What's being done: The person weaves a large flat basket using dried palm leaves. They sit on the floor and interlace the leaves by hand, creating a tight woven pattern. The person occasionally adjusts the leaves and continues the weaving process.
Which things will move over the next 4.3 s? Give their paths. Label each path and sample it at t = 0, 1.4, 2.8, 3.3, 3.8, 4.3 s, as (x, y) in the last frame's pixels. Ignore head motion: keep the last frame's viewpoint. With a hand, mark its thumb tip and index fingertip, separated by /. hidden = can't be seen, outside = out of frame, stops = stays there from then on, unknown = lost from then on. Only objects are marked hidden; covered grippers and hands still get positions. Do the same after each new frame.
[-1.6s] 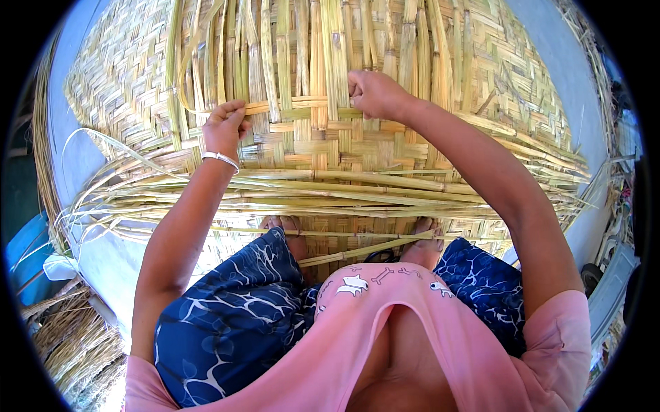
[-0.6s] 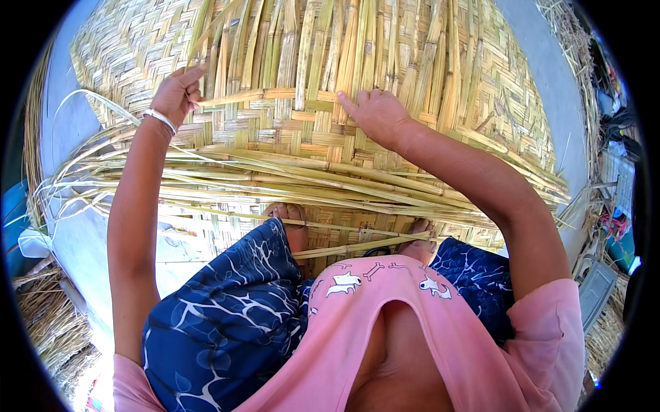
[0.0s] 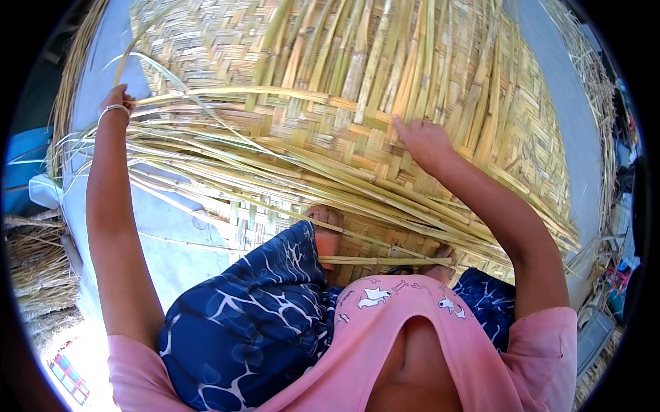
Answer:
broad golden-yellow palm strip: (258, 90) (213, 100) (308, 109) stops
thin curling pale palm strip: (126, 57) hidden (589, 86) (246, 115) hidden hidden
left hand: (125, 84)/(124, 92) (40, 100)/(49, 87) (431, 83)/(439, 57) unknown

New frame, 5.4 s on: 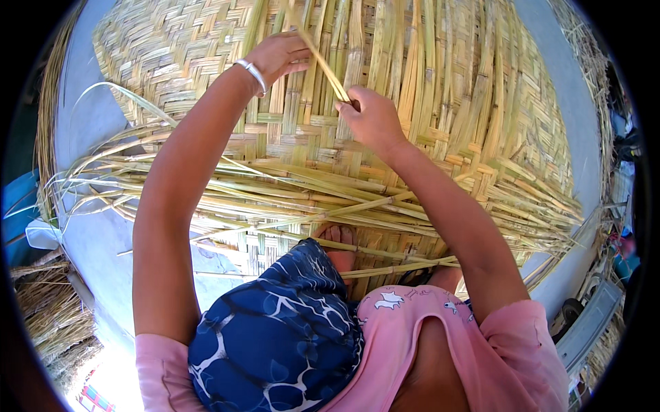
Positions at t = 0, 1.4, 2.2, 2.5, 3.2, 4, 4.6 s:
broad golden-yellow palm strip: (325, 67) (293, 97) (233, 112) (217, 101) (275, 55) stops
pair of green palm strips: hidden hidden hidden hidden (252, 87) (252, 87) (256, 100)
left hand: (304, 34)/(311, 42) (279, 88)/(280, 82) (169, 117)/(169, 111) (171, 97)/(172, 91) (278, 57)/(262, 63) (271, 48)/(265, 53) (271, 44)/(256, 46)
right hand: (340, 106)/(350, 108) (334, 105)/(339, 102) (308, 106)/(302, 98) (274, 108)/(284, 106) (285, 102)/(294, 106) (285, 105)/(294, 107) (287, 109)/(294, 108)

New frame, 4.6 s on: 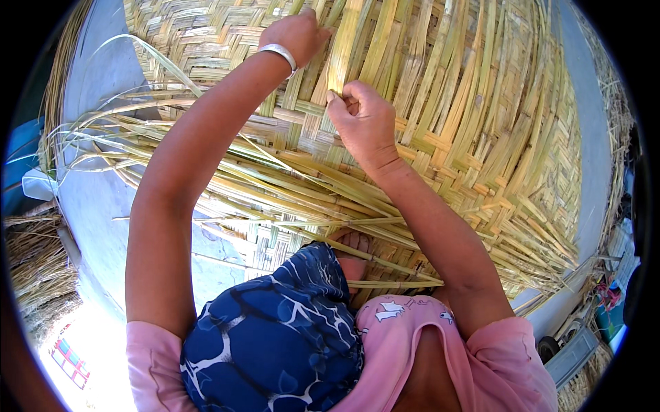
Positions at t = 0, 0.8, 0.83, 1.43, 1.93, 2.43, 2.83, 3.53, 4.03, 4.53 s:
broad golden-yellow palm strip: (342, 46) (319, 73) (316, 80) (266, 84) (254, 87) stops
long pale green split palm strip: (366, 221) (366, 221) (366, 221) (366, 221) (366, 221) (366, 221) (366, 221) (366, 221) (408, 197) (400, 113)
narrow yellow-green palm strip: (335, 245) (335, 245) (335, 245) (335, 245) (335, 245) (335, 245) (343, 241) (377, 230) (397, 236) (374, 248)
pair of green palm strips: (295, 84) (293, 58) (290, 58) (296, 65) (296, 65) hidden hidden hidden hidden hidden
left hand: (323, 29)/(305, 26) (309, 44)/(319, 36) (306, 43)/(315, 36) (254, 78)/(254, 72) (260, 101)/(254, 81) (306, 137)/(308, 110) (319, 252)/(320, 232) (324, 229)/(312, 222) (332, 207)/(332, 193) (334, 167)/(320, 166)
right hand: (333, 103)/(340, 104) (319, 92)/(318, 83) (318, 92)/(317, 82) (330, 99)/(322, 84) (342, 137)/(327, 112) (392, 206)/(381, 190) (390, 273)/(387, 264) (421, 254)/(424, 245) (443, 248)/(446, 241) (498, 218)/(496, 208)

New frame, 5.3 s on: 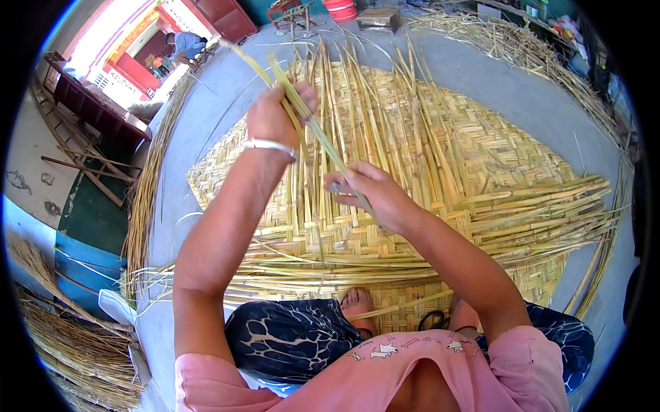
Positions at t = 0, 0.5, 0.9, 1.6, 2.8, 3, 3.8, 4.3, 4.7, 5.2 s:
long pale green split palm strip: (332, 152) (381, 133) (401, 107) (327, 195) (344, 235) (345, 232) (351, 154) (331, 172) (334, 167) (343, 170)
pair of tan palm strips: hidden hidden hidden hidden hidden hidden hidden (310, 209) (306, 205) (296, 194)
left hand: (277, 86)/(292, 81) (220, 54)/(230, 47) (207, 136)/(212, 132) (308, 193)/(312, 193) (270, 213)/(274, 210) (257, 216)/(260, 214) (315, 169)/(314, 163) (307, 186)/(301, 193) (308, 184)/(305, 190) (286, 162)/(298, 164)
right hand: (347, 171)/(338, 177) (379, 138)/(377, 145) (449, 107)/(461, 113) (342, 195)/(351, 203) (380, 241)/(385, 248) (379, 239)/(384, 245) (352, 228)/(354, 226) (338, 184)/(341, 185) (337, 180)/(339, 181) (340, 178)/(347, 176)

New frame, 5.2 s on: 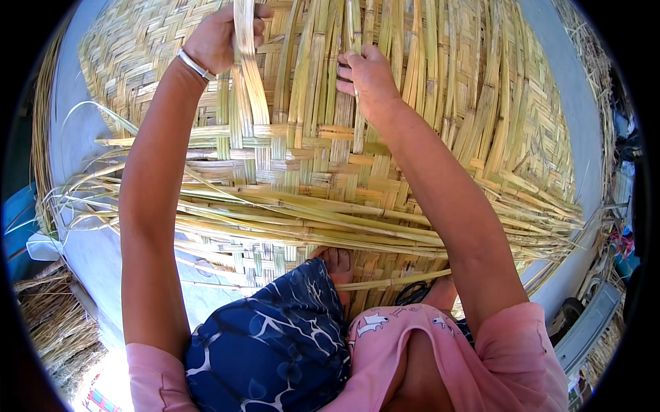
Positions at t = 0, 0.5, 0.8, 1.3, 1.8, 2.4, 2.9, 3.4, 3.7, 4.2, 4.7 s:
long pale green split palm strip: (352, 36) (360, 38) (335, 53) (286, 70) (290, 84) (288, 86) (289, 86) (287, 95) (284, 116) (288, 116) (290, 118)
pair of tan palm strips: (251, 72) (271, 62) (274, 63) (264, 76) stops
left hand: outside/(268, 7) (300, 10)/(312, 21) (305, 13)/(306, 18) (179, 70)/(182, 62) (196, 87)/(195, 88) (174, 84)/(176, 85) (197, 84)/(192, 91) (229, 93)/(213, 94) (226, 114)/(210, 111) (281, 139)/(273, 105) (281, 143)/(273, 109)
right hand: (349, 52)/(354, 48) (348, 62)/(342, 60) (326, 70)/(319, 68) (326, 84)/(327, 87) (355, 83)/(360, 91) (354, 86)/(361, 92) (351, 90)/(351, 96) (347, 102)/(351, 105) (346, 123)/(347, 122) (342, 113)/(350, 114) (347, 120)/(345, 119)

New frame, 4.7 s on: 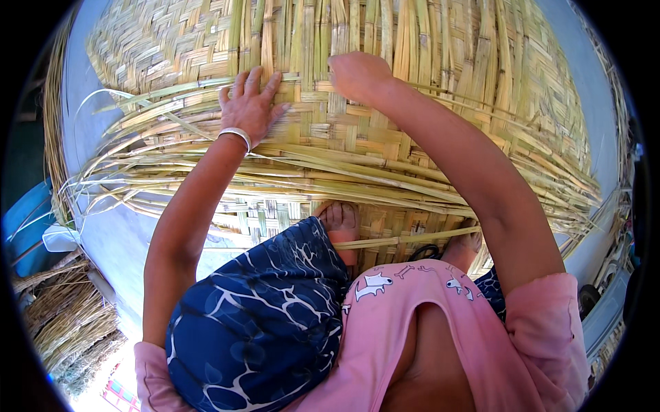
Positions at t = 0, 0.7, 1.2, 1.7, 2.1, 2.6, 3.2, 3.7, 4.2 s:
long pale green split palm strip: (292, 78) (398, 76) (331, 71) (337, 62) (340, 67) (399, 32) (437, 80) (435, 86) (430, 91)
left hand: (284, 102)/(276, 72) (377, 78)/(374, 69) (348, 41)/(344, 38) (368, 33)/(369, 38) (359, 38)/(362, 37) (389, 53)/(393, 52) (371, 46)/(371, 42) (399, 102)/(392, 70) (390, 106)/(394, 79)
right hand: (346, 76)/(345, 77) (435, 83)/(432, 79) (446, 44)/(440, 40) (424, 32)/(425, 37) (459, 14)/(435, 13) (410, 11)/(402, 15) (446, 78)/(445, 85) (443, 86)/(438, 97) (445, 88)/(443, 86)

